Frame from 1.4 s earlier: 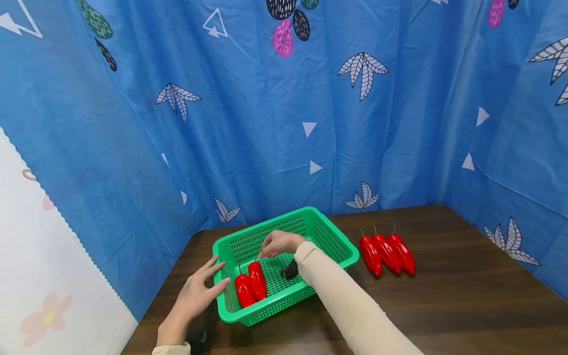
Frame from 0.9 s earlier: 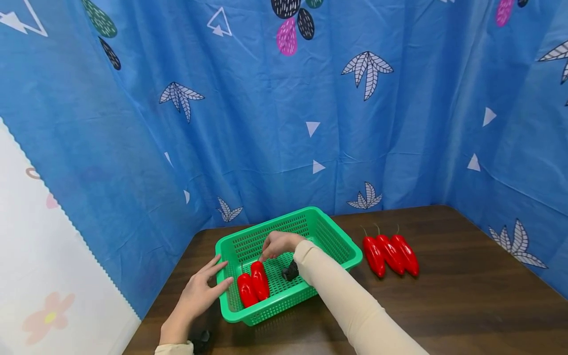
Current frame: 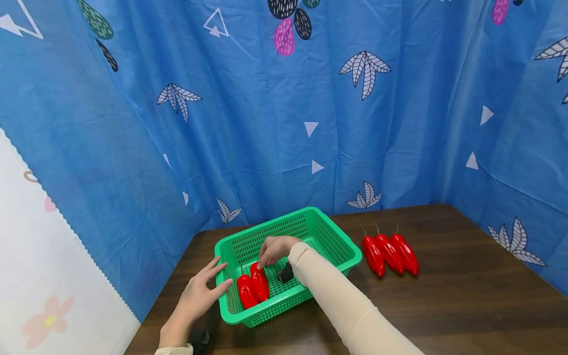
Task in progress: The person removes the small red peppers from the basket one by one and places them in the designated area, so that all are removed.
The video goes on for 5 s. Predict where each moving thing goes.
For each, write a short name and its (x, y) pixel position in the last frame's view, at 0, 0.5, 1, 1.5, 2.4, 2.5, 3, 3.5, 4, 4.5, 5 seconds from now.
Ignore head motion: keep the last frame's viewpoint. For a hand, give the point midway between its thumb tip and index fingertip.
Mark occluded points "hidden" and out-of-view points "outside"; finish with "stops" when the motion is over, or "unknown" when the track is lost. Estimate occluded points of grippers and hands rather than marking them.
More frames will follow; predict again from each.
red pepper: (259, 282) (260, 283) (262, 287) (263, 289) (262, 287) (261, 287) (263, 287) (261, 285) (257, 278) (255, 272) (252, 266)
right hand: (256, 268) (255, 274) (255, 279) (257, 283) (254, 281) (254, 280) (254, 280) (249, 278) (244, 269) (241, 263) (239, 255)

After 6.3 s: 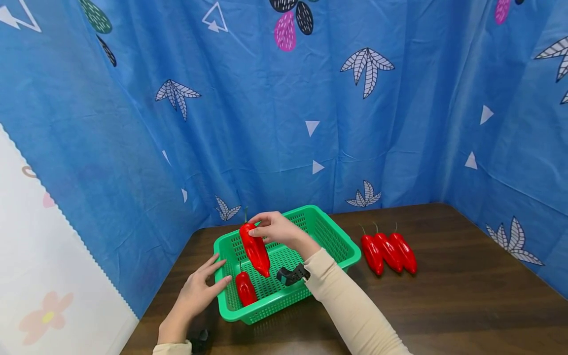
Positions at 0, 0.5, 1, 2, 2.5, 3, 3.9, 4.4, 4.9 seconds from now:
red pepper: (255, 248) (263, 247) (272, 248) (287, 248) (304, 239) (319, 234) (351, 226) (370, 225) (380, 223)
right hand: (246, 231) (256, 228) (268, 228) (285, 225) (303, 216) (319, 210) (352, 203) (371, 202) (383, 201)

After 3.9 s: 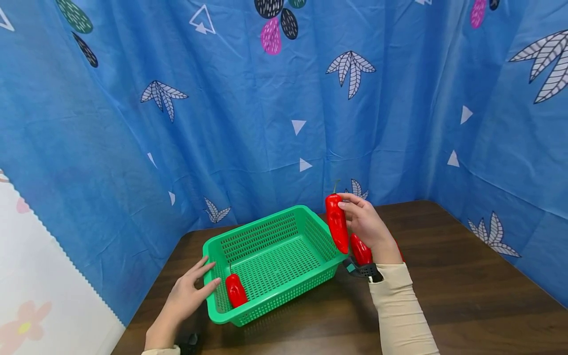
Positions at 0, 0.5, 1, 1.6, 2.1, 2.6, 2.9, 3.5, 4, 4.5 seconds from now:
red pepper: (337, 223) (356, 222) (366, 220) (372, 221) (378, 220) (383, 222) (386, 222) (390, 227) (397, 229) (400, 233)
right hand: (338, 200) (356, 199) (369, 198) (378, 199) (382, 200) (384, 200) (387, 200) (392, 207) (400, 210) (404, 215)

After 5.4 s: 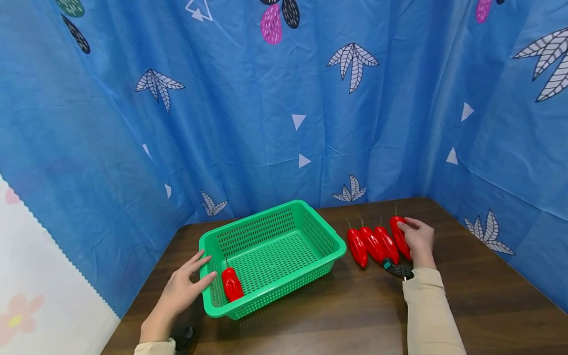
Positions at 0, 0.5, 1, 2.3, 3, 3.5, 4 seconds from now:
right hand: (406, 221) (404, 225) (401, 227) (401, 228) (395, 209) (382, 201) (361, 197)

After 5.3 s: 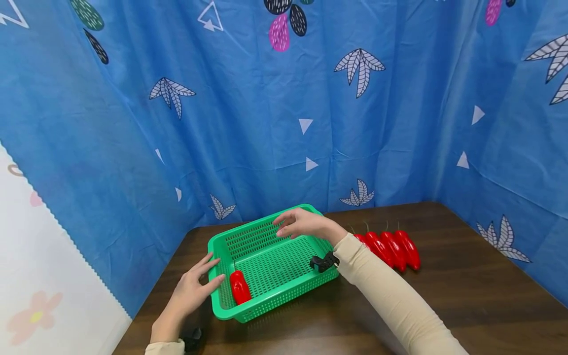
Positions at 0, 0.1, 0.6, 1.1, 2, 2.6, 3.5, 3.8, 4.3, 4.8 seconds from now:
right hand: (274, 231) (271, 234) (260, 245) (256, 250) (242, 267) (238, 273) (236, 275) (236, 279) (235, 283) (236, 284)

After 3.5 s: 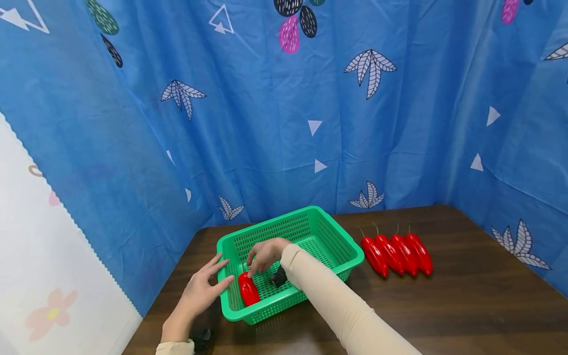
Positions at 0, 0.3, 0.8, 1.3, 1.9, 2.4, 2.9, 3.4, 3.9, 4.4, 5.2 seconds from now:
red pepper: (248, 290) (248, 290) (248, 291) (249, 291) (248, 289) (244, 288) (245, 288) (247, 285) (248, 280) (245, 271) (245, 253)
right hand: (245, 276) (245, 279) (243, 284) (244, 285) (242, 281) (237, 282) (236, 280) (236, 276) (237, 269) (236, 257) (241, 237)

